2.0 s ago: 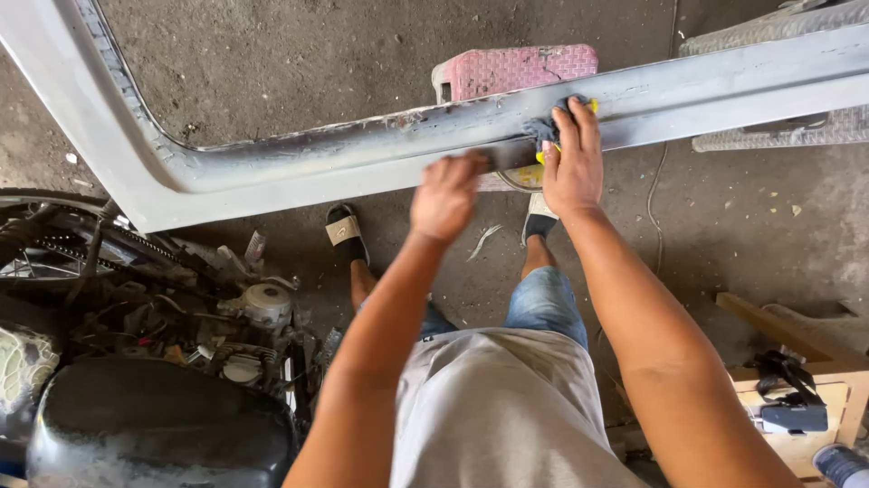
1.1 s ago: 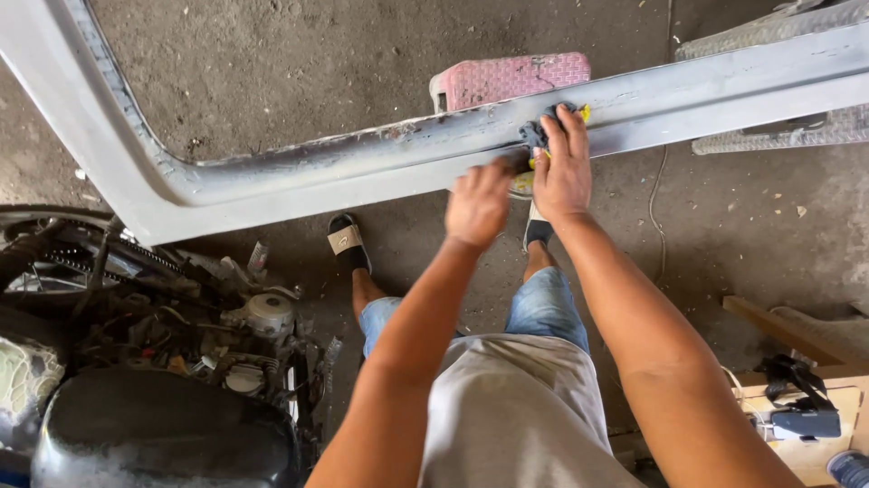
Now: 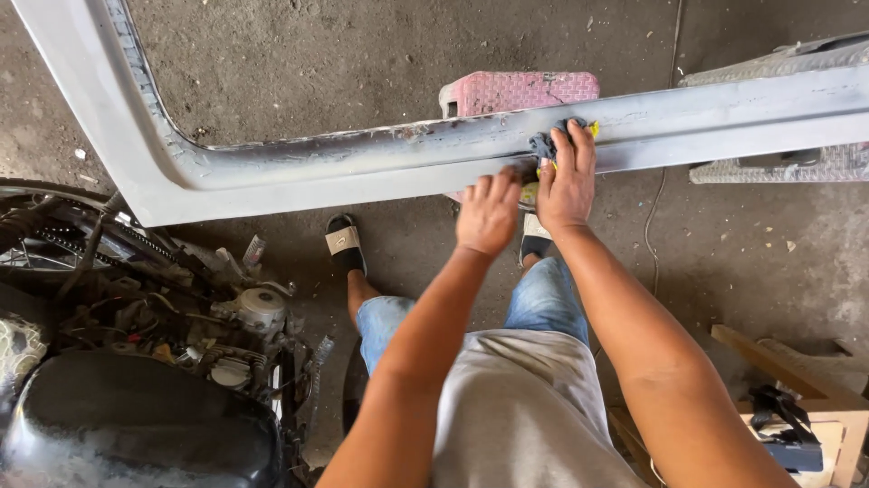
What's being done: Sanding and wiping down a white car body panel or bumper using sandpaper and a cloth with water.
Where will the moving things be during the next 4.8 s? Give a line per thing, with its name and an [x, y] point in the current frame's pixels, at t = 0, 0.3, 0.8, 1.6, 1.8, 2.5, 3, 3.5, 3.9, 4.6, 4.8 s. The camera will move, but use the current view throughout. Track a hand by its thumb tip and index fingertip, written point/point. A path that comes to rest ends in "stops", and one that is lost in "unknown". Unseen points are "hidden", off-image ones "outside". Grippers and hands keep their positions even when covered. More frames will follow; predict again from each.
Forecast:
small dark sandpaper block: [523, 171] [365, 178] [398, 180] [421, 166] [487, 162] [379, 179] [476, 195] hidden hidden [287, 202] [287, 202]
yellow and gray cloth: [558, 141] [555, 143] [553, 143] [528, 150] [522, 152] [548, 146] [550, 144] [559, 149] [381, 206] [94, 370] [53, 388]
left hand: [503, 196]/[508, 177] [383, 196]/[376, 182] [389, 196]/[399, 177] [420, 190]/[420, 173] [461, 186]/[463, 168] [380, 190]/[387, 178] [454, 222]/[470, 204] [368, 229]/[357, 225] [361, 246]/[359, 237] [101, 379]/[105, 351] [69, 386]/[66, 367]
right hand: [546, 165]/[555, 134] [544, 165]/[553, 133] [539, 161]/[550, 131] [510, 168]/[516, 139] [511, 172]/[515, 139] [535, 167]/[541, 133] [537, 165]/[545, 133] [543, 164]/[550, 137] [379, 225]/[368, 204] [98, 397]/[74, 386] [56, 408]/[18, 399]

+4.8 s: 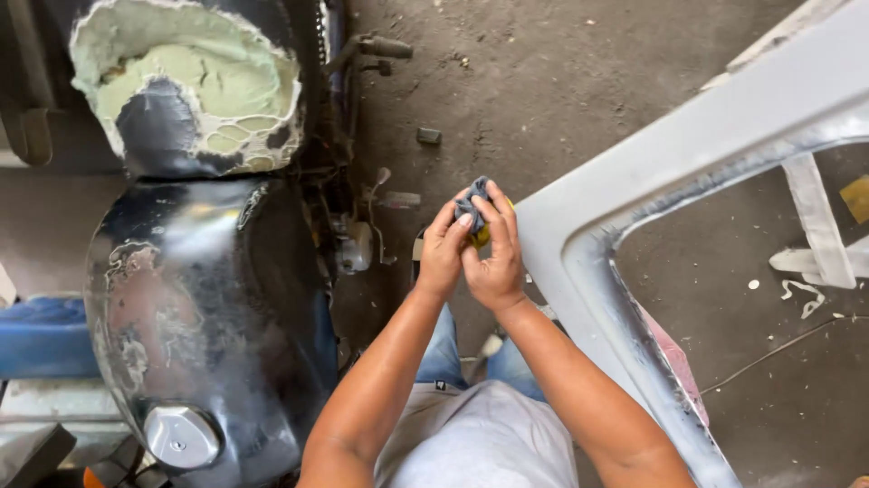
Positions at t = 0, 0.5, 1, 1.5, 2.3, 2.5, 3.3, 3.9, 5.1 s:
small dark sandpaper block: [428, 136] [428, 136] [428, 136] [429, 121] [431, 121] [431, 121] [397, 123] [465, 186] [504, 340]
yellow and gray cloth: [474, 210] [401, 77] [415, 45] [412, 51] [416, 55] [413, 57] [409, 97] [524, 275] outside
left hand: [465, 215]/[470, 189] [391, 70]/[398, 63] [405, 65]/[402, 57] [404, 73]/[404, 71] [396, 84]/[396, 84] [403, 65]/[407, 62] [377, 65]/[380, 53] [500, 261]/[517, 249] outside
right hand: [470, 238]/[476, 201] [391, 91]/[407, 69] [409, 45]/[423, 38] [407, 50]/[421, 44] [412, 55]/[425, 48] [408, 59]/[423, 51] [414, 104]/[415, 89] [505, 290]/[538, 261] outside

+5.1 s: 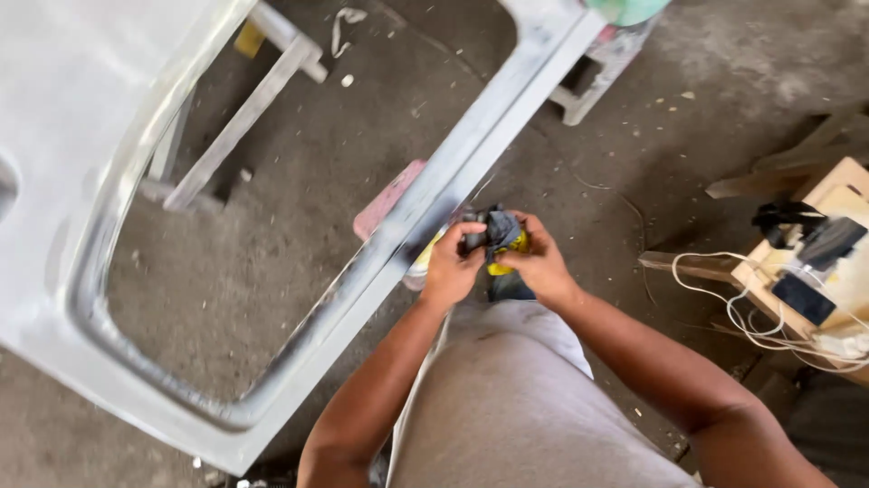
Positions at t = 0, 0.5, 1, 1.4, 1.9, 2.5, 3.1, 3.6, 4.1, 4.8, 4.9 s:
small dark sandpaper block: [472, 228] [592, 136] [699, 18] outside outside outside outside outside outside outside outside
yellow and gray cloth: [504, 239] [626, 146] [738, 16] outside outside outside outside outside outside outside outside
left hand: [484, 251]/[483, 231] [596, 160]/[600, 140] [706, 39]/[712, 16] outside outside outside outside outside outside outside outside
right hand: [502, 256]/[505, 212] [624, 157]/[624, 121] [734, 35]/[738, 1] outside outside outside outside outside outside outside outside

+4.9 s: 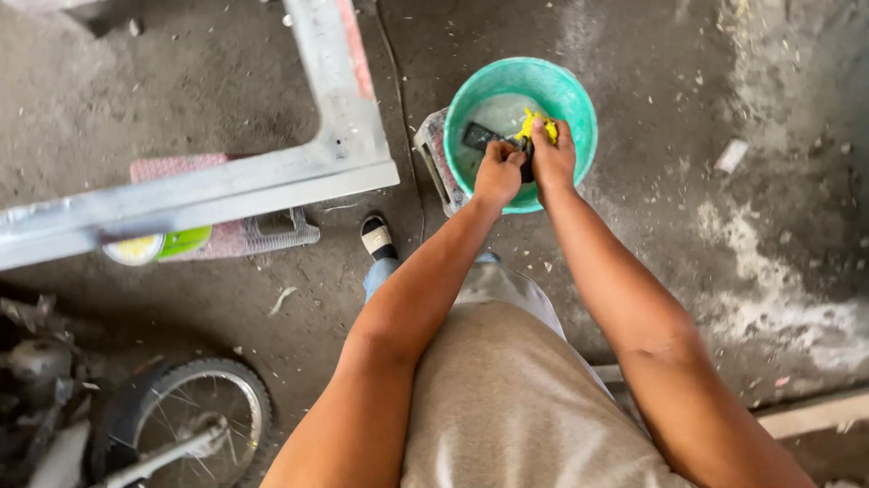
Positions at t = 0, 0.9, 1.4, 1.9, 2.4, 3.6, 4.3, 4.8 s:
small dark sandpaper block: [523, 152] [260, 211] [134, 246] [52, 241] [32, 235] [73, 199] stops
yellow and gray cloth: [535, 131] [357, 136] [137, 176] [131, 187] [23, 195] [85, 166] stops
left hand: [520, 153]/[513, 153] [263, 218]/[265, 218] [137, 252]/[142, 253] [54, 247]/[60, 248] [35, 241]/[39, 242] [78, 215]/[69, 205] [83, 210]/[80, 199] [79, 215]/[69, 202]
right hand: [536, 121]/[537, 126] [342, 164]/[355, 131] [155, 211]/[132, 180] [150, 205]/[129, 181] [44, 215]/[18, 196] [90, 169]/[81, 150] stops

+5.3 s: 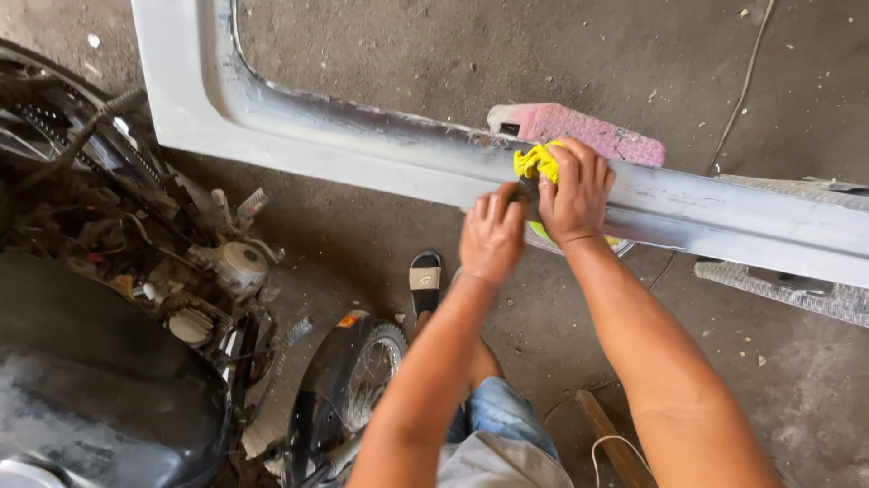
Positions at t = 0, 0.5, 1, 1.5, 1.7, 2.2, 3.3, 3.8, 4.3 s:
small dark sandpaper block: [525, 192] [526, 195] [528, 194] [532, 194] [400, 161] [439, 173] [397, 169] [414, 158] [435, 157]
left hand: [514, 211]/[517, 202] [508, 217]/[513, 202] [514, 215]/[519, 202] [513, 221]/[522, 208] [423, 178]/[418, 175] [439, 191]/[440, 187] [416, 186]/[416, 182] [418, 176]/[413, 169] [422, 178]/[428, 163]
right hand: [543, 176]/[552, 148] [540, 165]/[553, 142] [541, 165]/[554, 140] [545, 165]/[560, 140] [545, 165]/[561, 138] [549, 166]/[566, 139] stops

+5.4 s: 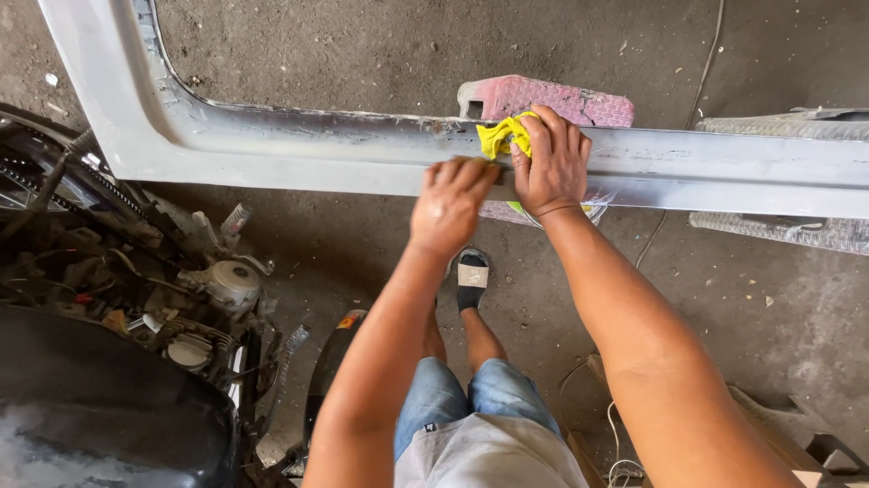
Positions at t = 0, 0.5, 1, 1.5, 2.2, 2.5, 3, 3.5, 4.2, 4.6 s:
small dark sandpaper block: [496, 171] [499, 169] [508, 170] [493, 169] [496, 172] [399, 160] [353, 170] [379, 169] [295, 162] [359, 153]
left hand: [469, 192]/[492, 164] [484, 188]/[490, 160] [490, 193]/[504, 165] [474, 187]/[490, 164] [474, 194]/[487, 166] [388, 180]/[389, 157] [361, 188]/[357, 170] [377, 183]/[381, 176] [316, 179]/[300, 161] [355, 178]/[357, 158]

